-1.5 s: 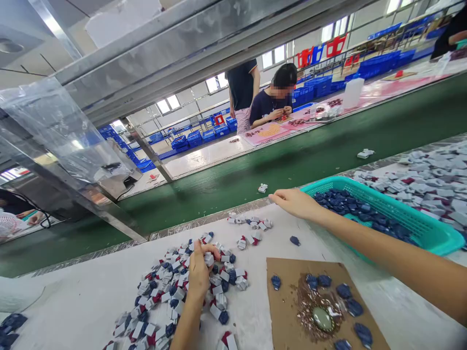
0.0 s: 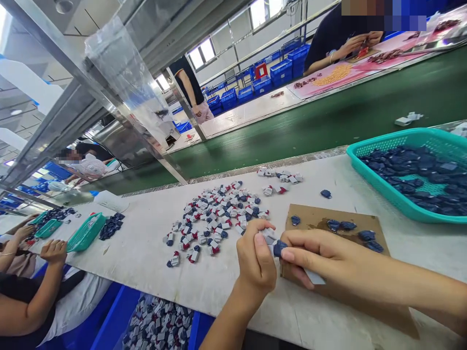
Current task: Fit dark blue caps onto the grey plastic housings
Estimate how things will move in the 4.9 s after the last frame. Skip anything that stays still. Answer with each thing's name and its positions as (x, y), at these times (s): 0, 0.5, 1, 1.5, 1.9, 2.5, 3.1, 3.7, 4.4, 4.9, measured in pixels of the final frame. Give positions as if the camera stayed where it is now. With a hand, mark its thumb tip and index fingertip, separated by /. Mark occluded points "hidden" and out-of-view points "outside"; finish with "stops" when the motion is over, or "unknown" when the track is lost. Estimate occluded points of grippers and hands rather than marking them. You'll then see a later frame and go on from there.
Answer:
grey housing with dark blue cap: (273, 243) (277, 248) (278, 253) (282, 268) (260, 252) (247, 248) hidden hidden hidden hidden
grey plastic housing: (314, 275) hidden hidden hidden (296, 258) (279, 224) (270, 206) (267, 208) (261, 210) (269, 205)
left hand: (257, 232)/(275, 231) (263, 237)/(279, 237) (266, 238)/(284, 245) (274, 256)/(289, 256) (252, 255)/(258, 237) (243, 240)/(236, 225) (266, 210)/(271, 213) (275, 211)/(274, 209) (266, 207)/(270, 217) (277, 210)/(276, 217)
right hand: (273, 249)/(301, 280) (280, 264)/(289, 279) (276, 266)/(295, 291) (274, 280)/(297, 307) (273, 235)/(290, 268) unknown

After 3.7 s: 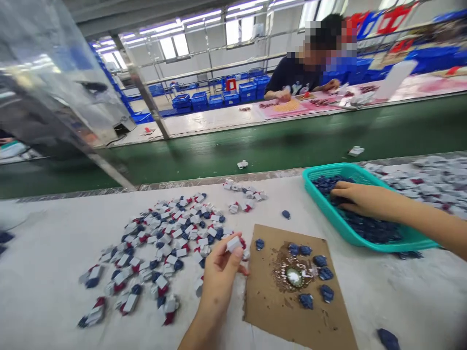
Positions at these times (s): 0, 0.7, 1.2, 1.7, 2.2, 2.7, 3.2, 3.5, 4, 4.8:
grey plastic housing: (236, 245) (232, 249) (240, 242) (253, 254) (261, 263) (262, 266) (202, 279) (194, 293) hidden hidden
grey plastic housing: (242, 164) (242, 164) (242, 164) (242, 164) (242, 164) (242, 164) (180, 169) (162, 170) (179, 318) outside
dark blue cap: hidden hidden (305, 274) (290, 260) (275, 268) (271, 268) (207, 290) (200, 303) hidden hidden
pile of capped grey housings: (157, 248) (157, 248) (157, 248) (157, 248) (157, 248) (157, 248) (157, 248) (157, 248) (144, 244) (78, 257)
left hand: (243, 243)/(240, 235) (233, 238)/(235, 247) (246, 245)/(242, 247) (261, 259)/(255, 255) (271, 273)/(262, 269) (272, 294)/(257, 287) (179, 173)/(175, 169) (168, 172)/(164, 167) (166, 314)/(168, 305) unknown

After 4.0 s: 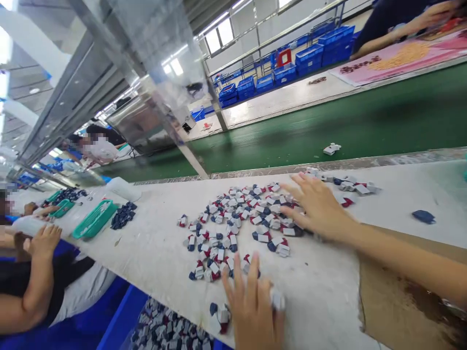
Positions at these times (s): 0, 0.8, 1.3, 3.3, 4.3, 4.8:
grey plastic housing: (277, 299) outside outside (286, 230) (314, 220) (321, 224)
pile of capped grey housings: (237, 224) (202, 224) (196, 231) (195, 217) stops
right hand: (272, 218)/(269, 198) (223, 225)/(225, 206) (218, 218)/(216, 211) (350, 178)/(345, 168) outside outside

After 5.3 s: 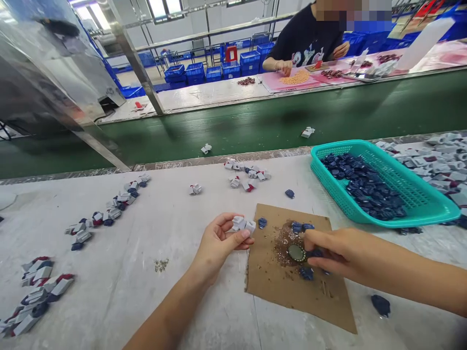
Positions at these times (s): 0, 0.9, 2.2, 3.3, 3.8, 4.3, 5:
grey plastic housing: (244, 226) (251, 236) (243, 226) (196, 231) hidden hidden (192, 265)
grey plastic housing: (207, 149) (207, 149) (207, 149) (207, 149) hidden hidden (165, 239)
dark blue cap: (315, 254) (301, 238) (265, 230) hidden hidden hidden (205, 252)
left hand: (257, 228)/(242, 220) (258, 237)/(260, 228) (256, 231)/(249, 221) (37, 210)/(38, 195) unknown
right hand: (307, 255)/(304, 254) (302, 241)/(303, 246) (266, 231)/(267, 238) (188, 200)/(187, 235) unknown

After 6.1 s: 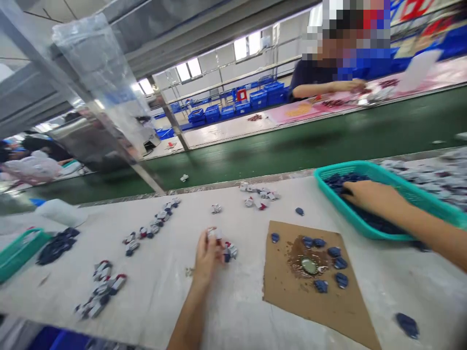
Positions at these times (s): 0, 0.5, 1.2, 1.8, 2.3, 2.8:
grey plastic housing: (214, 234) (225, 239) (228, 245) (237, 251) (242, 263) (263, 264)
dark blue cap: hidden (318, 230) (315, 259) (315, 259) (315, 265) (309, 257)
left hand: (220, 232)/(215, 231) (232, 240)/(229, 233) (229, 240)/(232, 245) (240, 255)/(234, 250) (237, 268)/(236, 269) (273, 269)/(264, 267)
right hand: (336, 194)/(339, 193) (317, 234)/(313, 231) (307, 264)/(311, 254) (314, 262)/(305, 260) (308, 263)/(310, 269) (303, 256)/(313, 263)

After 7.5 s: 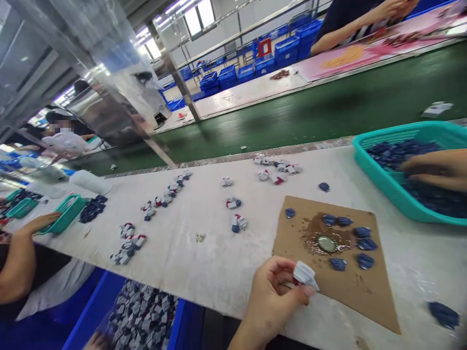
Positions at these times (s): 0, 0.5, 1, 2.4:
grey plastic housing: (305, 275) (269, 250) (275, 249) (283, 260)
dark blue cap: hidden (336, 235) (324, 238) (300, 264)
left hand: (322, 291)/(299, 274) (277, 251)/(269, 252) (286, 251)/(276, 253) (291, 268)/(280, 266)

